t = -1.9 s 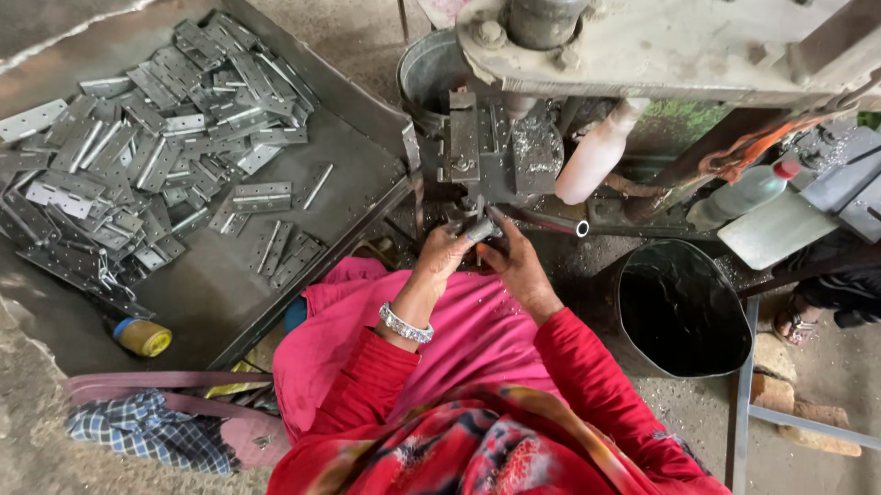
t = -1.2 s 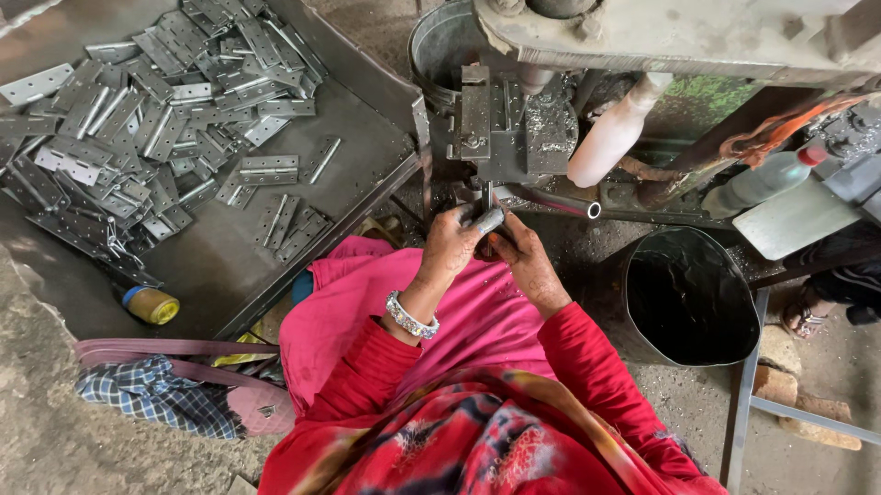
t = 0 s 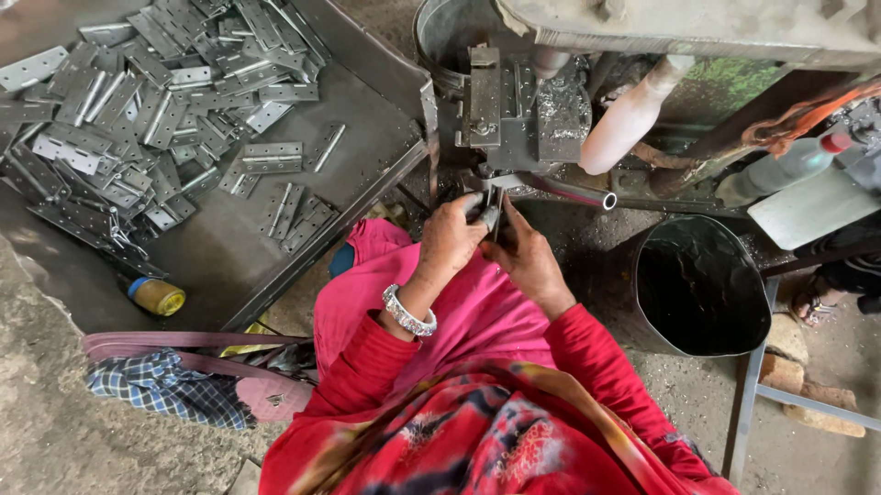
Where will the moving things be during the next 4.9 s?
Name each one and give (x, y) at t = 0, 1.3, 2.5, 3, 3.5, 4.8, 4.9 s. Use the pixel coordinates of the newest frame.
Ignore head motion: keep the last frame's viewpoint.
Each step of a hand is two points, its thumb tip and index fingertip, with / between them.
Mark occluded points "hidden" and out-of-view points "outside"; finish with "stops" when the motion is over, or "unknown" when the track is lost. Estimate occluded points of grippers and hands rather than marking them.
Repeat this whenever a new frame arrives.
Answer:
bent metal lever handle: (570, 193) (570, 193) (557, 195) (553, 232) (548, 235) (539, 233) (537, 236)
steel hinge: (494, 213) (515, 216) (512, 128) (514, 115) (510, 109) (510, 97) (506, 89)
left hand: (488, 222)/(483, 198) (499, 236)/(498, 205) (514, 179)/(513, 161) (522, 154)/(510, 137) (518, 156)/(510, 143) (510, 137)/(506, 124) (511, 128)/(506, 112)
right hand: (489, 247)/(505, 197) (513, 254)/(513, 238) (574, 206)/(575, 213) (551, 248)/(572, 254) (543, 247)/(569, 256) (541, 243)/(563, 264) (540, 244)/(563, 263)

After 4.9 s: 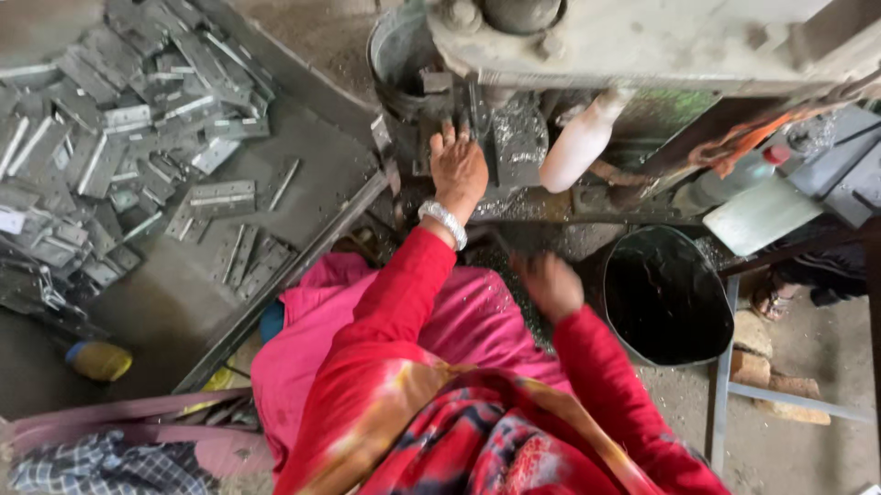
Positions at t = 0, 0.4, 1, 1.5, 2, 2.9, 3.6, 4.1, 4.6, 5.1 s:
bent metal lever handle: (512, 256) (524, 244) (534, 248) (521, 237) (522, 239) (515, 246) (514, 254) (507, 246) (498, 239) (508, 246)
steel hinge: (468, 117) (476, 129) (491, 144) (479, 135) (475, 131) (470, 111) stops
steel hinge: (282, 184) (282, 184) (282, 184) (282, 184) (282, 184) (282, 184) (282, 184) (282, 184) (305, 170) (328, 155)
steel hinge: (222, 198) (222, 198) (222, 198) (222, 198) (222, 198) (222, 198) (222, 198) (316, 192) (320, 204) (320, 204)
left hand: (476, 153)/(470, 137) (490, 167)/(471, 147) (505, 158)/(505, 141) (486, 165)/(474, 147) (482, 169)/(475, 152) (476, 153)/(473, 145) (314, 181)/(312, 188) (323, 189)/(297, 188) (348, 155)/(341, 150) (341, 149)/(328, 144)
right hand: (515, 264)/(540, 280) (526, 227)/(555, 214) (547, 206)/(566, 211) (525, 224)/(546, 225) (527, 248)/(542, 260) (525, 254)/(543, 276) (533, 242)/(551, 246) (525, 230)/(547, 233) (517, 235)/(540, 229) (514, 237)/(534, 229)

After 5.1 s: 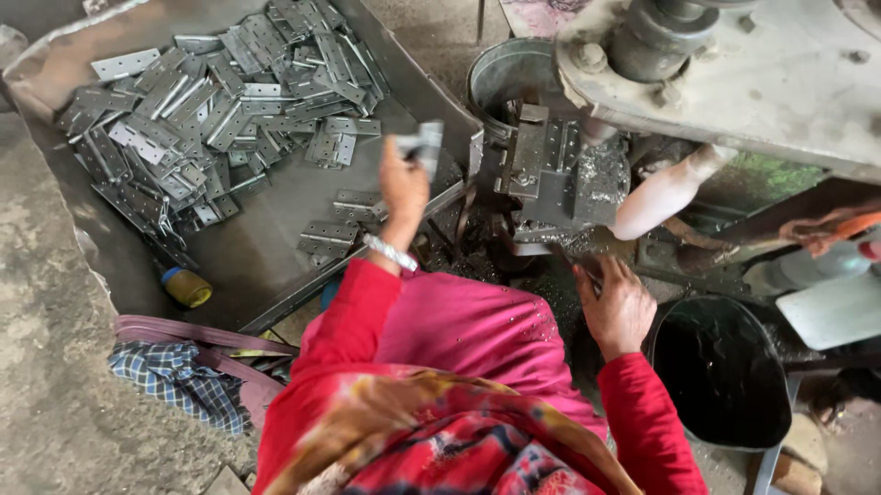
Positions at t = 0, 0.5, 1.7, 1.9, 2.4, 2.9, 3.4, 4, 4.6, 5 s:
bent metal lever handle: (575, 271) (606, 277) (606, 277) (596, 272) (585, 267) (581, 268) (582, 275) (572, 298) (575, 290) (578, 285)
steel hinge: (428, 148) (588, 232) (589, 234) (569, 193) (563, 177) (564, 192) (563, 181) (559, 161) (560, 158) (562, 145)
left hand: (427, 146)/(416, 138) (580, 239)/(576, 223) (564, 223)/(566, 210) (551, 191)/(543, 163) (562, 223)/(552, 187) (568, 233)/(554, 193) (568, 228)/(566, 194) (551, 193)/(545, 162) (554, 189)/(551, 168) (554, 181)/(551, 167)
right hand: (575, 265)/(596, 261) (573, 259)/(596, 227) (604, 250)/(625, 227) (586, 262)/(604, 255) (565, 284)/(592, 276) (566, 279)/(592, 276) (563, 284)/(590, 281) (556, 306)/(572, 310) (562, 298)/(580, 307) (565, 295)/(583, 306)

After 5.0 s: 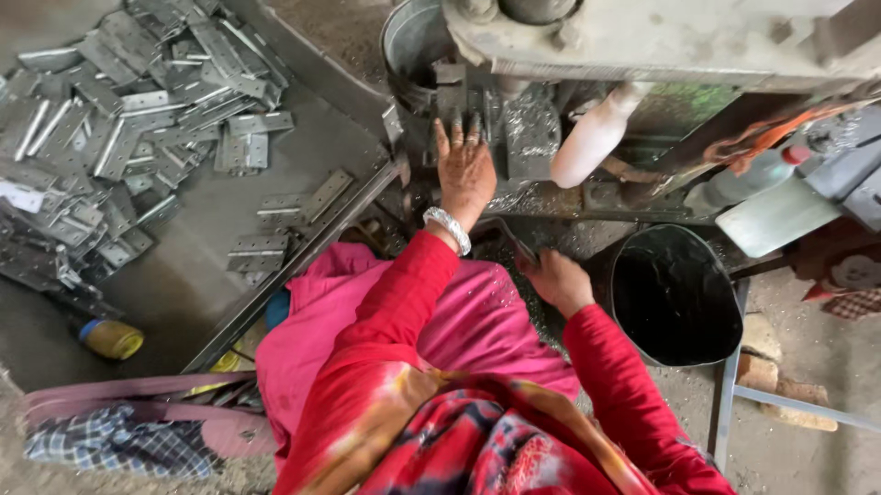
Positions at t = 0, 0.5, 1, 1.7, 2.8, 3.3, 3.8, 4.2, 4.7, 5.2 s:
bent metal lever handle: (526, 252) (519, 245) (526, 241) (525, 228) (520, 246) (517, 263) (527, 249) (525, 238) stops
steel hinge: (480, 115) (479, 140) (506, 136) (486, 158) (484, 125) (475, 114) (484, 104) stops
steel hinge: (325, 195) (325, 195) (325, 195) (325, 195) (325, 195) (325, 195) (325, 195) (358, 171) (496, 142) (484, 139)
left hand: (485, 152)/(480, 140) (483, 175)/(478, 150) (517, 152)/(514, 139) (488, 185)/(479, 157) (484, 161)/(478, 161) (484, 149)/(475, 133) (370, 199)/(366, 183) (346, 171)/(353, 163) (497, 147)/(489, 135) (493, 167)/(481, 153)
right hand: (521, 263)/(541, 270) (528, 236)/(551, 219) (532, 218)/(551, 211) (525, 223)/(546, 209) (521, 258)/(542, 278) (518, 264)/(538, 282) (533, 224)/(561, 211) (526, 213)/(547, 213) (525, 216)/(541, 215) (528, 224)/(548, 227)

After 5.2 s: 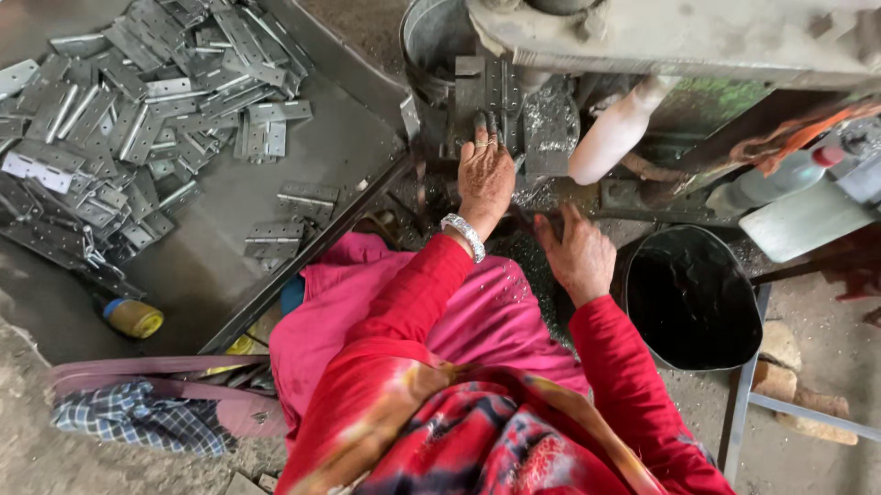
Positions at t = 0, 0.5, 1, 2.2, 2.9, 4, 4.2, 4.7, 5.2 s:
bent metal lever handle: (531, 230) (537, 229) (535, 249) (540, 243) (545, 239) (538, 244) (536, 232) (536, 252) (531, 251)
steel hinge: (501, 131) (503, 133) (502, 116) (498, 128) (499, 148) (508, 121) (504, 126) (503, 110) (500, 99)
left hand: (508, 160)/(497, 145) (510, 166)/(495, 144) (509, 153)/(497, 129) (514, 172)/(496, 143) (498, 184)/(496, 167) (505, 156)/(500, 134) (503, 163)/(501, 141) (504, 139)/(499, 126) (503, 154)/(499, 133)
right hand: (542, 217)/(562, 221) (543, 234)/(562, 259) (540, 241)/(555, 269) (553, 220)/(579, 210) (571, 206)/(590, 201) (536, 246)/(551, 268) (540, 239)/(556, 259) (538, 242)/(556, 265) (537, 253)/(545, 272)

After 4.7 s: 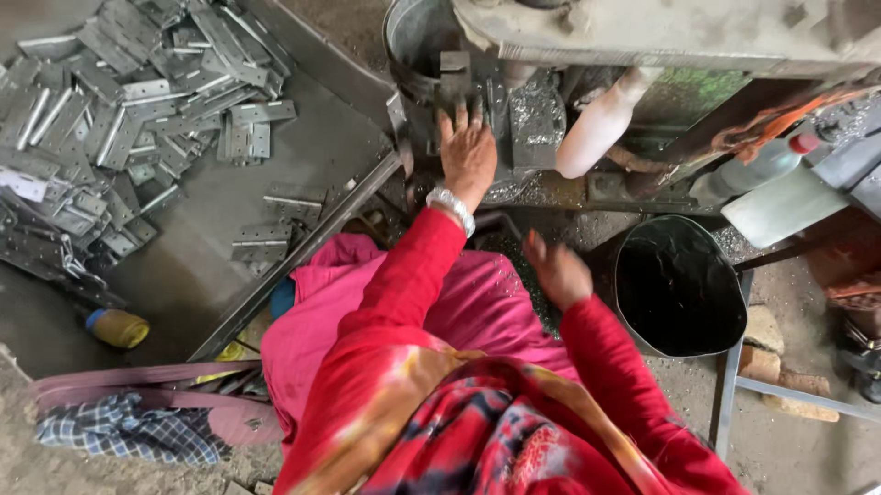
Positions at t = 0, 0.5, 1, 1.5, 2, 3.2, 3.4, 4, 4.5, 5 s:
bent metal lever handle: (524, 245) (519, 244) (528, 245) (528, 226) (522, 217) (522, 224) (526, 226) (519, 251) (525, 252) (523, 240)
steel hinge: (486, 103) (483, 91) (499, 86) (484, 90) (484, 90) (484, 90) (484, 90) hidden hidden hidden
steel hinge: (262, 111) (262, 111) (253, 123) (247, 131) (319, 125) (358, 133) stops
steel hinge: (249, 140) (249, 140) (249, 140) (287, 147) (307, 151) (316, 156) stops
steel hinge: hidden hidden hidden hidden hidden (486, 133) (490, 131) (485, 120) (491, 118) (488, 99)
left hand: (488, 132)/(483, 119) (488, 147)/(483, 127) (498, 117)/(492, 97) (294, 149)/(283, 143) (318, 164)/(307, 148) (490, 170)/(486, 171) (493, 162)/(488, 162) (488, 143)/(486, 140) (489, 141)/(486, 133) (488, 132)/(485, 119)
right hand: (526, 235)/(544, 257) (525, 246)/(534, 264) (527, 249)/(541, 266) (540, 193)/(564, 182) (536, 183)/(560, 176) (530, 201)/(551, 206) (535, 227)/(558, 235) (522, 251)/(541, 271) (520, 252)/(539, 267) (527, 244)/(547, 243)

